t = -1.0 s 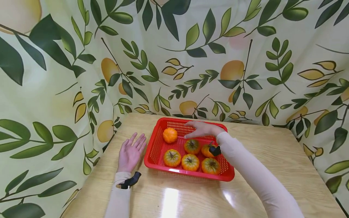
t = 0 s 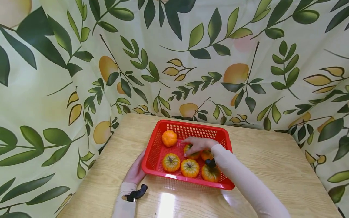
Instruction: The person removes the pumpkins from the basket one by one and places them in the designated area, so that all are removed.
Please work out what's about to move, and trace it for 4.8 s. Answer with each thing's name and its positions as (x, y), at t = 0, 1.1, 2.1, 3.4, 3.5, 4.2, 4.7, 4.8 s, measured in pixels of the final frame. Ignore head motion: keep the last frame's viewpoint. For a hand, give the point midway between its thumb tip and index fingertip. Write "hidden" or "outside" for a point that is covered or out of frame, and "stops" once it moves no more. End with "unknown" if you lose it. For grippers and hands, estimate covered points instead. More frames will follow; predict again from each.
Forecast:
small orange pumpkin with green top: (191, 151) (193, 144) (208, 135) (235, 131) (236, 131) (242, 135) (243, 138) (242, 139)
right hand: (184, 150) (186, 143) (202, 130) (231, 124) (232, 125) (239, 129) (240, 132) (240, 132)

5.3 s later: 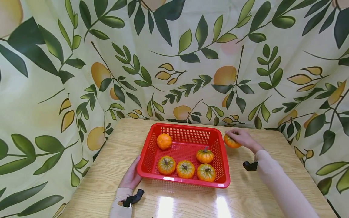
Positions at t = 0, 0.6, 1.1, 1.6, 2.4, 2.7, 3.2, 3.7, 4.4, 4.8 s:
small orange pumpkin with green top: (233, 140) (232, 145) (231, 149) (231, 150) (231, 150) (227, 152) stops
right hand: (229, 135) (231, 140) (230, 143) (230, 145) (229, 145) (231, 139) (232, 127) (221, 126) (208, 133) (202, 138)

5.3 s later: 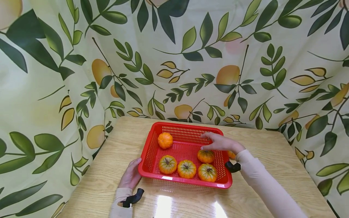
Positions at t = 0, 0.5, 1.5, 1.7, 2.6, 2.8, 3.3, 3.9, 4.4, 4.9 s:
small orange pumpkin with green top: (206, 156) (206, 156) (206, 155) (206, 155) (204, 155) (204, 155) (204, 155) (203, 146) (207, 146) (212, 140)
right hand: (203, 144) (203, 152) (205, 156) (206, 155) (206, 156) (206, 157) (205, 155) (208, 148) (211, 144) (218, 137)

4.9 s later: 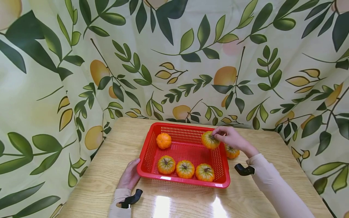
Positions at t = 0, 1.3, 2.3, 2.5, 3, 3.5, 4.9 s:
small orange pumpkin with green top: (210, 140) (231, 134) (246, 141) (248, 143) (251, 147) (249, 151) (249, 152)
right hand: (216, 137) (237, 130) (253, 137) (254, 139) (258, 144) (257, 147) (260, 145)

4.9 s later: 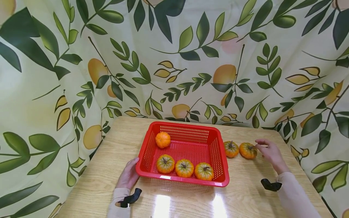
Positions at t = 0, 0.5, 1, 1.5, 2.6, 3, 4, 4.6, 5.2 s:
right hand: (259, 144) (253, 134) (242, 129) (229, 122) (186, 130) (177, 140) (175, 164) (179, 167) (180, 168)

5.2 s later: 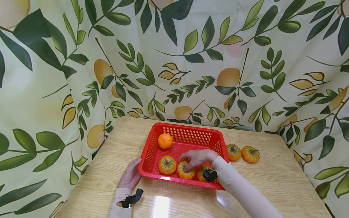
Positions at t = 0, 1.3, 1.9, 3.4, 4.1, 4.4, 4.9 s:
small orange pumpkin with green top: (187, 170) (195, 148) (205, 142) (232, 138) (250, 137) (256, 138) (265, 139)
right hand: (183, 169) (192, 144) (202, 138) (232, 133) (253, 130) (259, 131) (270, 133)

